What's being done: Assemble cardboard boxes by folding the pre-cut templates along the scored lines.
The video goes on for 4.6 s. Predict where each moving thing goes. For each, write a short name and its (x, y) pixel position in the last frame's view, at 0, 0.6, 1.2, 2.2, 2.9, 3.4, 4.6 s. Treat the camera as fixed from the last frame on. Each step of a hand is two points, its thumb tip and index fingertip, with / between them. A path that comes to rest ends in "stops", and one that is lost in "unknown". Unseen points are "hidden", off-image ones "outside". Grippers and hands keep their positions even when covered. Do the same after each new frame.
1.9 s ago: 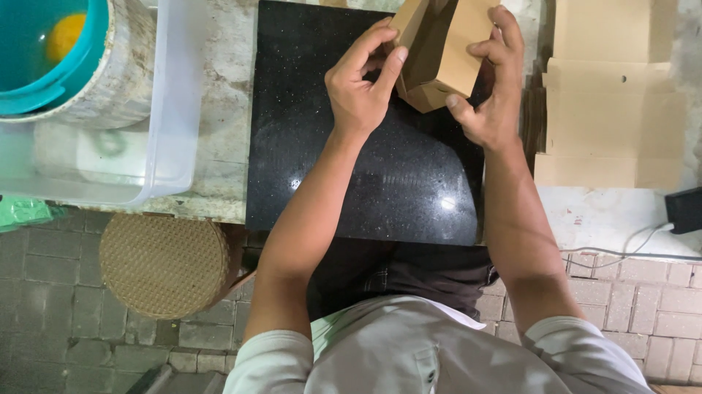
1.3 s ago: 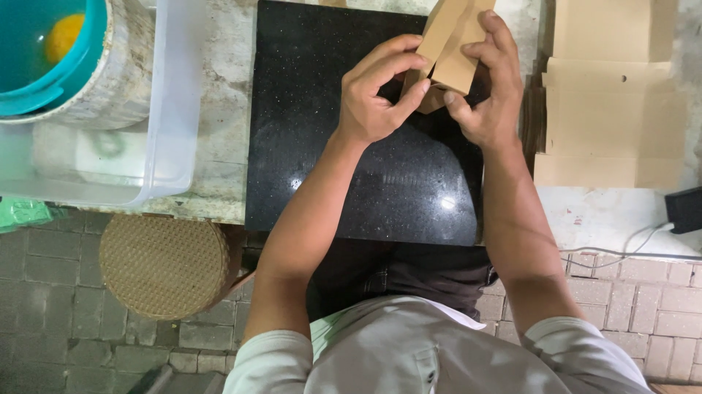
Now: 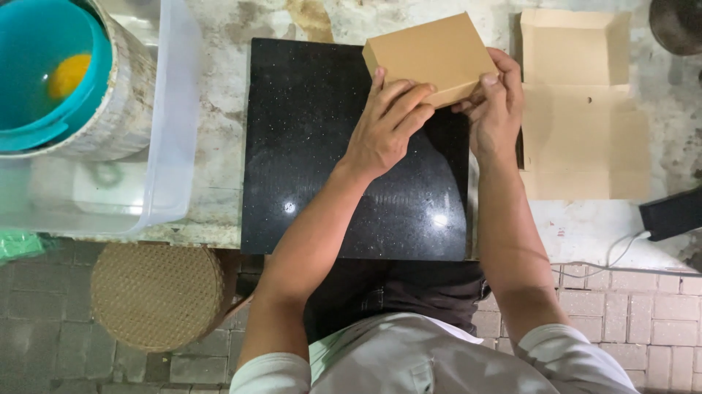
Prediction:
brown cardboard box: (430, 60) outside hidden hidden hidden hidden hidden
brown cardboard box template: (581, 107) (581, 107) (581, 107) (491, 84) (340, 126) (295, 114) (300, 84)
left hand: (426, 108)/(430, 109) (401, 104)/(393, 78) (408, 111)/(404, 95) (419, 136)/(407, 96) (390, 215)/(389, 192) (357, 192)/(352, 194) (351, 130)/(351, 120)
right hand: (486, 73)/(484, 55) outside (515, 162)/(531, 158) (449, 148)/(457, 149) (493, 99)/(485, 90) (364, 140)/(370, 129) (352, 131)/(362, 107)

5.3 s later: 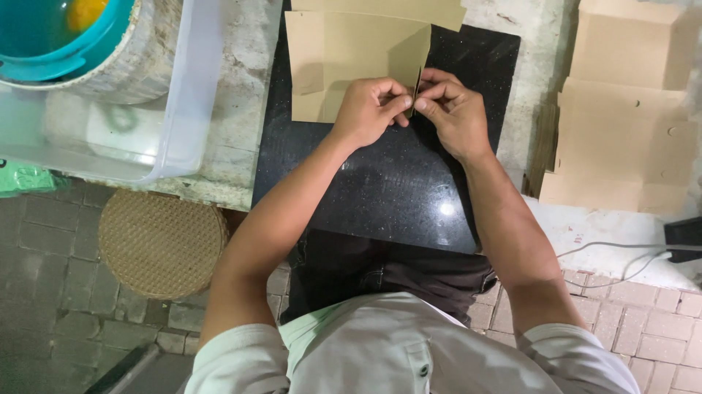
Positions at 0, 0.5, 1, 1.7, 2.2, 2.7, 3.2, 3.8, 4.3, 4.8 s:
brown cardboard box template: (364, 49) (365, 54) (372, 58) (396, 48) (435, 36) (439, 42) (437, 41) (432, 42) (400, 24) (415, 47)
left hand: (414, 100)/(410, 107) (410, 103)/(405, 115) (409, 98)/(407, 92) (363, 89)/(354, 87) (386, 105)/(384, 90) (398, 111)/(393, 90) (399, 113)/(395, 94) (405, 113)/(398, 101) (407, 106)/(390, 110) (336, 93)/(326, 97)
right hand: (415, 100)/(418, 101) (412, 112)/(426, 103) (431, 108)/(441, 113) (389, 145)/(405, 109) (431, 100)/(428, 101) (413, 110)/(413, 99) (413, 110)/(410, 100) (411, 110)/(409, 96) (393, 132)/(397, 99) (485, 94)/(522, 63)

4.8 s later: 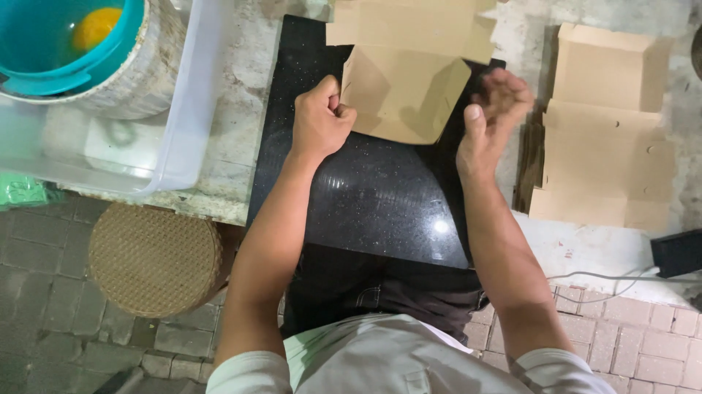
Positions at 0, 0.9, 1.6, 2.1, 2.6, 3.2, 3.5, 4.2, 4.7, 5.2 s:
brown cardboard box template: (408, 66) (387, 62) (393, 95) (380, 82) (389, 79) (447, 93) (464, 49) (501, 78) (494, 120) (497, 120)
left hand: (335, 108)/(325, 111) (434, 86)/(434, 79) (433, 95)/(414, 113) (424, 101)/(428, 98) (423, 101)/(433, 102) (431, 96)/(406, 43) (445, 84)/(440, 55) (446, 101)/(440, 102) (450, 104)/(446, 101) (452, 106)/(447, 105)
right hand: (474, 108)/(507, 80) (454, 96)/(448, 101) (443, 95)/(444, 97) (446, 99)/(448, 82) (435, 102)/(442, 82) (470, 95)/(470, 71) (441, 121)/(453, 96) (478, 98)/(479, 101) (454, 101)/(464, 102) (465, 109)/(476, 109)

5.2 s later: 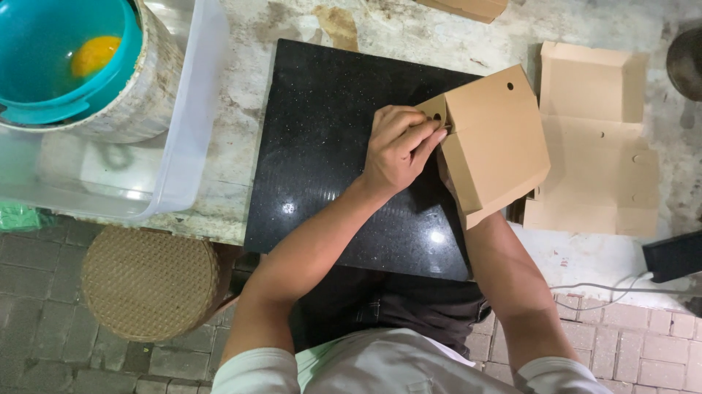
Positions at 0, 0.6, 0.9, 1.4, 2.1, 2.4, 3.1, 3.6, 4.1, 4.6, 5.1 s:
brown cardboard box template: (488, 140) (493, 126) (478, 123) (430, 112) (442, 105) (387, 98) (398, 83) (397, 84) (393, 86) (383, 95) (398, 89)
left hand: (444, 129)/(440, 128) (439, 126)/(437, 127) (429, 116)/(421, 128) (377, 87)/(389, 62) (427, 124)/(417, 102) (461, 161)/(439, 138) (432, 127)/(435, 133) (437, 132)/(436, 137) (437, 132)/(438, 135) (441, 137)/(442, 142) (431, 136)/(432, 144)
right hand: (456, 128)/(467, 128) (470, 122)/(483, 122) (479, 119)/(492, 119) (493, 112)/(470, 104) (469, 124)/(504, 117) (438, 145)/(451, 141) (456, 140)/(456, 135) (450, 140)/(451, 135) (448, 141)/(447, 134) (451, 141)/(449, 136) (442, 146)/(455, 134)

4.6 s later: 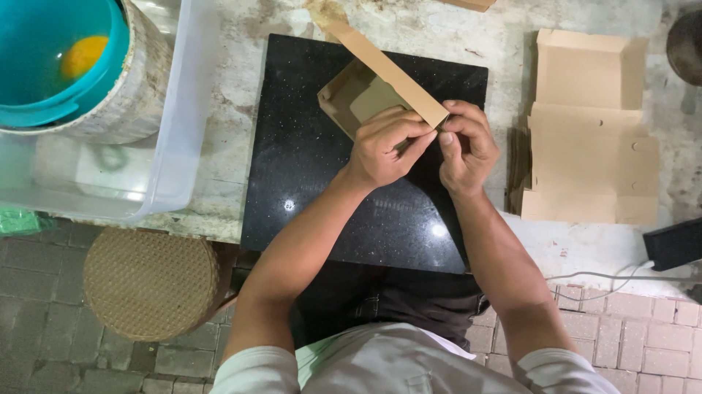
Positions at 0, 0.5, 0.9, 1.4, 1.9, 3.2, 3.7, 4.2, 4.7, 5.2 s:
brown cardboard box template: (375, 85) (391, 79) (380, 86) (385, 103) (414, 75) (460, 80) (445, 74) (406, 74) (424, 67) (455, 73)
left hand: (435, 126)/(436, 130) (425, 125)/(426, 134) (426, 131)/(412, 122) (412, 108)/(397, 105) (411, 95)/(403, 78) (435, 116)/(435, 111) (430, 126)/(446, 125) (365, 74)/(361, 59) (366, 84)/(363, 61) (414, 122)/(423, 105)
right hand: (446, 131)/(444, 125) (438, 136)/(450, 123) (429, 147)/(446, 122) (435, 132)/(444, 125) (461, 123)/(463, 126) (441, 123)/(442, 117) (445, 119)/(439, 116) (446, 107)/(475, 83) (460, 108)/(491, 75) (446, 127)/(457, 89)

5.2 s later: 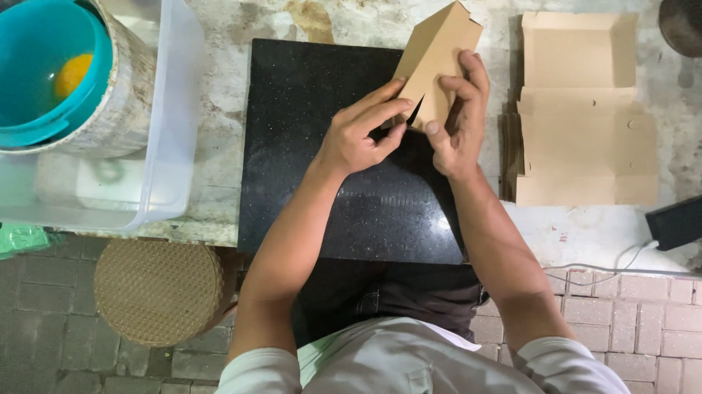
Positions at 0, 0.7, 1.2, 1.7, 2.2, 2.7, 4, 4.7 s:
brown cardboard box template: (437, 68) (439, 69) outside outside outside outside hidden hidden
brown cardboard box template: (584, 109) (584, 109) (584, 109) (584, 109) (584, 109) (582, 142) (404, 108) (362, 55)
left hand: (402, 119)/(407, 102) (431, 129)/(410, 116) outside outside (476, 167)/(482, 152) (472, 175)/(473, 169) (426, 208)/(432, 190) (401, 112)/(392, 97)
right hand: (431, 122)/(440, 83) (439, 148)/(458, 66) (564, 158)/(590, 135) (630, 169)/(679, 162) (651, 177)/(653, 174) (662, 193)/(671, 184) (443, 174)/(449, 151) (411, 114)/(420, 101)

